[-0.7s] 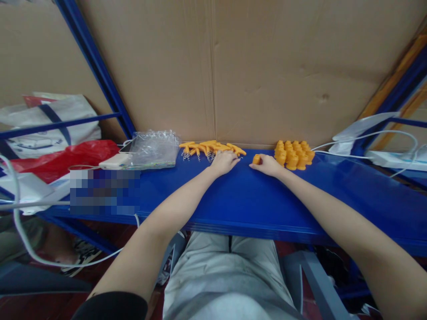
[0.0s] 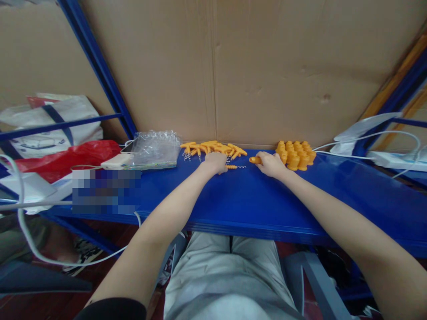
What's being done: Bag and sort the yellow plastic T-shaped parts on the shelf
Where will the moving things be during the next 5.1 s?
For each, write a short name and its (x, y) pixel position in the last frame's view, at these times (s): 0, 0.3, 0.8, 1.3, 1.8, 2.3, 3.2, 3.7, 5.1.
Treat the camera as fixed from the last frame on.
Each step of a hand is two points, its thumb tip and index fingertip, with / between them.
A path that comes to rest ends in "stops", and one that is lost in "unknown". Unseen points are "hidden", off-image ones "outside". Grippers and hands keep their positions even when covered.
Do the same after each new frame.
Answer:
yellow T-shaped corkscrew: (228, 167) (233, 158) (236, 151) stops
left hand: (223, 169)/(223, 166) (227, 160)/(227, 156) (234, 154)/(235, 147) (234, 157)/(233, 153) (233, 157)/(233, 151) (234, 159)/(234, 152) (232, 157)/(232, 151) (233, 158)/(233, 151) (238, 155)/(233, 151)
right hand: (257, 162)/(255, 159) (258, 159)/(256, 156) (256, 155)/(253, 150) (255, 155)/(250, 151) (255, 157)/(251, 152) (254, 158)/(250, 151) (252, 151)/(253, 154) (254, 144)/(255, 158) (255, 144)/(257, 158)

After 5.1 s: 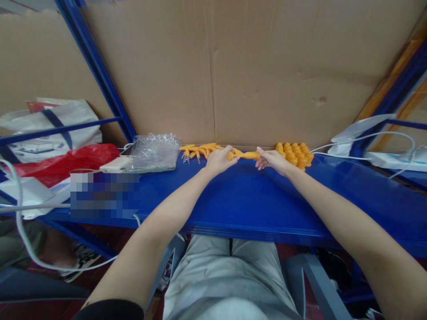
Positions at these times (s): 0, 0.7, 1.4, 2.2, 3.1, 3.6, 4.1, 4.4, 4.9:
yellow T-shaped corkscrew: (235, 155) (234, 155) (235, 157) (235, 154) (265, 151) stops
yellow bell-shaped plastic sleeve: (252, 156) (253, 155) (254, 158) (253, 154) (270, 157) (272, 158) (272, 158) (272, 158) hidden
left hand: (237, 157)/(232, 153) (237, 158)/(232, 153) (237, 159)/(233, 154) (238, 156)/(233, 152) (228, 165)/(235, 162) (228, 164)/(234, 163) (226, 156)/(230, 157) (225, 154)/(229, 153) (221, 160)/(224, 158)
right hand: (253, 146)/(256, 160) (254, 144)/(258, 161) (255, 147)/(253, 162) (254, 149)/(251, 153) (270, 158)/(267, 156) (269, 158)/(267, 157) (279, 151)/(281, 150) (279, 155)/(279, 154) (268, 161)/(271, 158)

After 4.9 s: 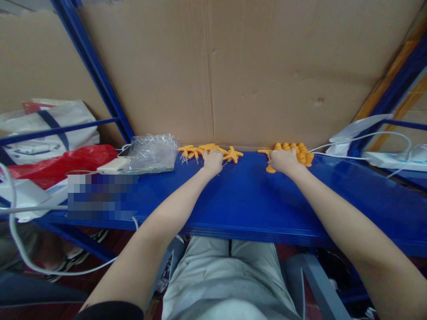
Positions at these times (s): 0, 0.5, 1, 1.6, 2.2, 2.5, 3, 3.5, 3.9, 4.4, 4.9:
yellow T-shaped corkscrew: (215, 149) (220, 139) (219, 135) (220, 145) (224, 148) (225, 149) (234, 153) (233, 154) (233, 154) (234, 155) (238, 158)
yellow bell-shaped plastic sleeve: (272, 167) (264, 166) (258, 167) (254, 158) (255, 159) (256, 160) (262, 161) (261, 161) (260, 158) (262, 156) (256, 158)
left hand: (220, 160)/(223, 159) (220, 147)/(221, 153) (228, 144)/(229, 151) (236, 147)/(244, 156) (240, 151)/(245, 157) (235, 146)/(240, 154) (231, 154)/(232, 151) (231, 160)/(231, 151) (231, 158)/(230, 152) (231, 159)/(232, 152) (236, 160)/(238, 155)
right hand: (267, 161)/(270, 158) (263, 161)/(262, 161) (256, 166)/(253, 157) (244, 160)/(244, 159) (240, 158)/(245, 164) (240, 155)/(247, 161) (249, 151)/(254, 157) (248, 148)/(254, 155) (253, 156)/(254, 159) (258, 156)/(258, 157) (256, 157)/(253, 156)

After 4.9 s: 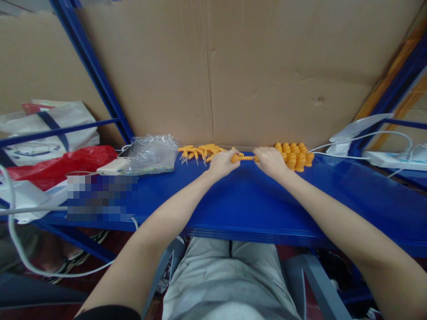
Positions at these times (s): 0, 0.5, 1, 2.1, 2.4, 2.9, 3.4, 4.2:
left hand: (236, 161)/(238, 155) (230, 157)/(230, 153) stops
right hand: (256, 157)/(253, 156) (251, 157)/(247, 142) (252, 146)/(251, 157) (255, 144)/(255, 163) (255, 142)/(256, 163) (255, 155)/(252, 148) (252, 148)/(250, 154) (251, 154)/(250, 150)

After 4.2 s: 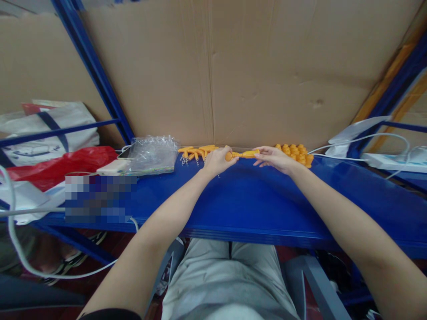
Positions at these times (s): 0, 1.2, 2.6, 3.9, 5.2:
yellow T-shaped corkscrew: (233, 156) (259, 144) (262, 151) (262, 151) hidden
yellow bell-shaped plastic sleeve: (252, 155) (272, 148) (265, 159) (265, 159) hidden
yellow bell-shaped plastic sleeve: hidden hidden (280, 163) (272, 166) (254, 158)
left hand: (236, 158)/(230, 153) (221, 162)/(229, 162) (225, 160)/(231, 162) (230, 165)/(228, 167) (229, 164)/(230, 165)
right hand: (251, 156)/(250, 151) (262, 151)/(266, 146) (280, 158)/(277, 155) (272, 161)/(273, 157) (257, 158)/(252, 155)

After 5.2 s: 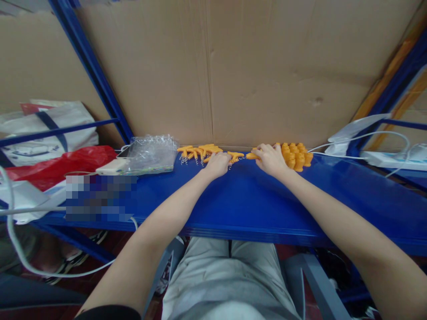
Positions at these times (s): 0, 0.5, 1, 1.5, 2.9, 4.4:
left hand: (228, 163)/(229, 163) (232, 156)/(234, 155) (234, 159)/(234, 159) (233, 157)/(233, 157) (233, 155)/(233, 155) (235, 154)/(236, 155)
right hand: (257, 157)/(251, 153) (251, 157)/(244, 150) (252, 159)/(243, 150) (254, 157)/(250, 146) (250, 158)/(251, 151) (249, 153)/(250, 156)

